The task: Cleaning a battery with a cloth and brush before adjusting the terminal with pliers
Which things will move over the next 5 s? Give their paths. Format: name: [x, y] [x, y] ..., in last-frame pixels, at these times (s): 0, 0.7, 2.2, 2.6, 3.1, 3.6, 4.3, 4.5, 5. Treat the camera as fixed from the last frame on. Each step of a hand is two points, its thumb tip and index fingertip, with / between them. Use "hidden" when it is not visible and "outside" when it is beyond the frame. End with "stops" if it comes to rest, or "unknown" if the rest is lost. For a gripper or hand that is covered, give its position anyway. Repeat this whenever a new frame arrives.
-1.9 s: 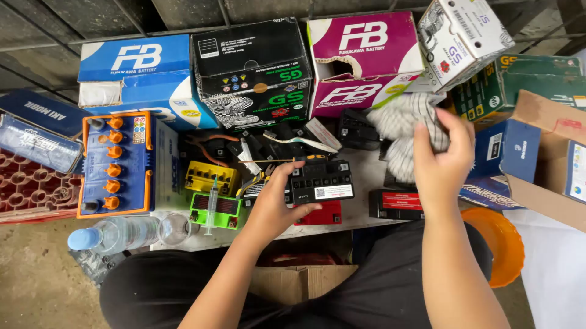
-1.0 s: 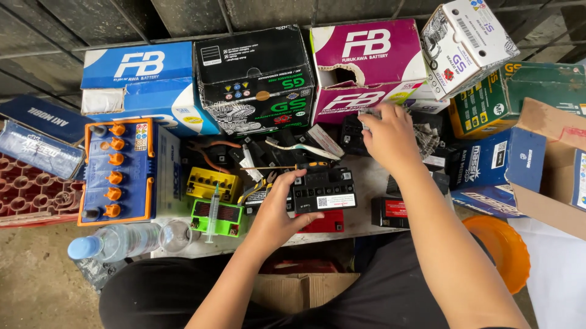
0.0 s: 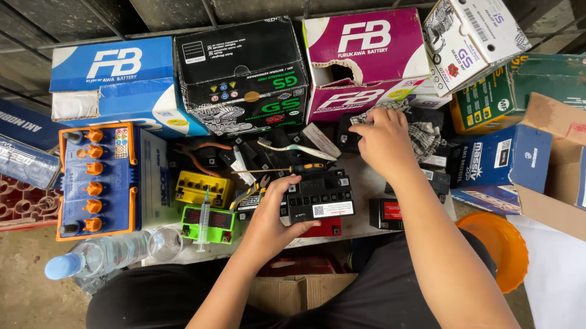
checkered cloth: [414, 130] [398, 133] stops
white and teal toothbrush: [297, 147] [292, 147] [364, 156] [371, 160] [368, 212] [362, 211] [370, 237] [366, 215] [348, 219]
left hand: [317, 224]/[297, 181] [316, 223]/[298, 180] [320, 223]/[298, 172] [337, 216]/[331, 162] [344, 216]/[308, 151] [342, 218]/[317, 157] [342, 218]/[312, 151] [342, 218]/[308, 151] [341, 221]/[294, 151]
right hand: [365, 136]/[355, 130] [321, 154]/[314, 144] [375, 183]/[370, 166] [372, 181]/[375, 167] [381, 237]/[373, 211] [378, 238]/[370, 212] [383, 268]/[379, 243] [377, 241]/[374, 218] [365, 247]/[357, 218]

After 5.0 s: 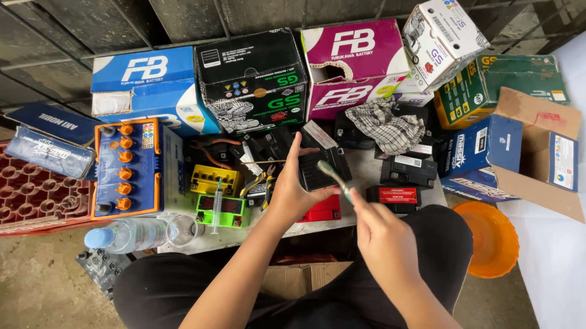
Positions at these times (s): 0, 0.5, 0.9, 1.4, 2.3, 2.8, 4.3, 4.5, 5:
small black GS battery: [323, 168] [322, 168] [322, 168] [322, 167] [328, 166] [336, 174] [315, 169] stops
white and teal toothbrush: [344, 187] [334, 181] [325, 182] [327, 179] [361, 171] [370, 185] [324, 190] [327, 184] [321, 187]
left hand: [339, 194]/[297, 134] [334, 188]/[287, 133] [330, 187]/[284, 134] [332, 187]/[283, 134] [336, 198]/[315, 135] [348, 204]/[340, 156] [320, 192]/[297, 159] stops
right hand: [360, 214]/[352, 189] [350, 212]/[340, 182] [340, 210]/[332, 182] [339, 212]/[333, 183] [369, 194]/[364, 175] [373, 207]/[372, 189] [341, 218]/[328, 192] [344, 214]/[333, 185] [340, 213]/[326, 188]

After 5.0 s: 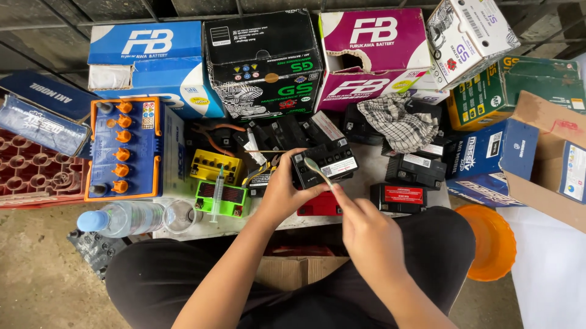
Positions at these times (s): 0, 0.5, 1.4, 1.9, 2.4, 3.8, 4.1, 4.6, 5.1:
white and teal toothbrush: [330, 184] [321, 176] [321, 178] [337, 187] [395, 181] [369, 185] [349, 176] [369, 185] [360, 177]
left hand: [326, 188]/[305, 152] [323, 186]/[303, 152] [323, 187]/[303, 151] [329, 188]/[299, 147] [345, 179]/[342, 134] [333, 187]/[321, 134] [334, 185]/[319, 133] [333, 185]/[320, 139] [335, 184]/[320, 139]
right hand: [348, 212]/[335, 186] [335, 207]/[325, 178] [333, 209]/[324, 182] [351, 216]/[342, 192] [393, 207]/[399, 187] [380, 214]/[375, 191] [362, 206]/[356, 180] [382, 221]/[375, 193] [369, 210]/[366, 183]

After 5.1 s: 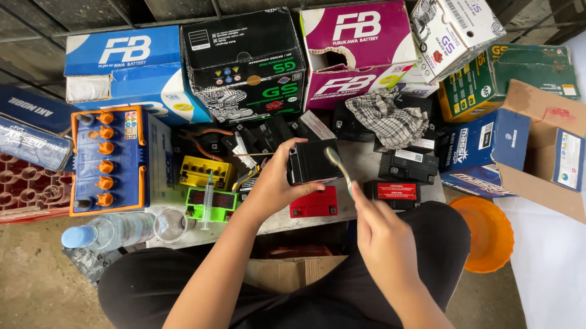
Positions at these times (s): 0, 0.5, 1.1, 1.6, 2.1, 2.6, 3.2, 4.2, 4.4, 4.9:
small black GS battery: [314, 162] [315, 161] [316, 162] [315, 161] [315, 160] [316, 161] [323, 159] [328, 167] stops
white and teal toothbrush: [348, 179] [317, 192] [319, 192] [316, 184] [340, 197] [364, 191] [345, 208] [338, 201] [360, 186] [349, 191]
left hand: [322, 187]/[306, 141] [322, 189]/[306, 142] [322, 187]/[306, 143] [319, 184]/[306, 143] [324, 188]/[306, 143] [324, 187]/[306, 142] [335, 185]/[328, 136] [331, 192]/[312, 147] [333, 192]/[313, 146] [339, 191]/[320, 141]
right hand: [359, 212]/[354, 185] [338, 223]/[324, 199] [341, 227]/[326, 199] [337, 219]/[322, 189] [355, 229]/[347, 205] [373, 220]/[369, 197] [347, 222]/[346, 201] [344, 232]/[343, 209] [363, 217]/[363, 195] [351, 224]/[352, 200]

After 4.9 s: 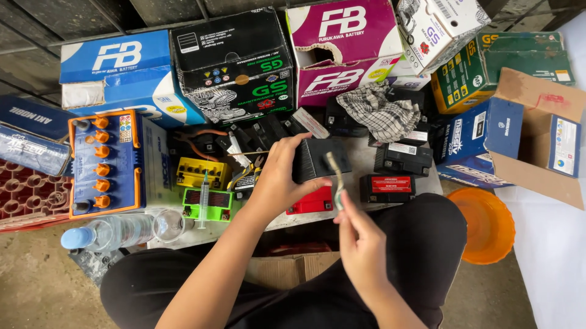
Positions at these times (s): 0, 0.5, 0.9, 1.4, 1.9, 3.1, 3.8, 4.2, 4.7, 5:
small black GS battery: [320, 160] [324, 159] [323, 159] [323, 158] [325, 159] [318, 161] [310, 161] [308, 163] stops
white and teal toothbrush: [341, 185] [337, 194] [342, 188] [351, 181] [359, 170] [336, 184] [345, 179] [328, 186] [335, 188] [353, 181]
left hand: [330, 184]/[309, 136] [332, 186]/[312, 136] [329, 184]/[312, 137] [337, 187]/[339, 136] [366, 184]/[314, 129] [334, 187]/[322, 128] [319, 187]/[285, 143] stops
right hand: [344, 218]/[344, 194] [340, 225]/[341, 201] [344, 219]/[345, 196] [351, 207]/[354, 184] [360, 197]/[359, 175] [337, 212]/[339, 189] [350, 208]/[348, 184] [342, 214]/[334, 189] [348, 217]/[340, 192] [363, 210]/[358, 190]

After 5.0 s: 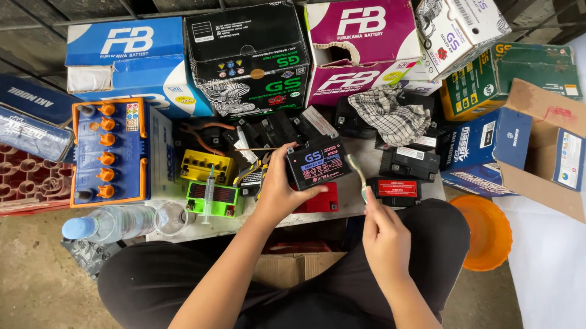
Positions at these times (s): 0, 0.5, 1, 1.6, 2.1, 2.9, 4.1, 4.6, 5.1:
white and teal toothbrush: [363, 183] [329, 198] [322, 194] [341, 165] [333, 171] [343, 160] [340, 156] [330, 179] [309, 185]
right hand: [372, 212]/[368, 192] [340, 227]/[334, 202] [338, 225]/[328, 201] [351, 199]/[345, 172] [342, 205]/[336, 176] [353, 191]/[344, 164] [351, 186]/[341, 159] [340, 211]/[334, 182] [324, 214]/[314, 188]

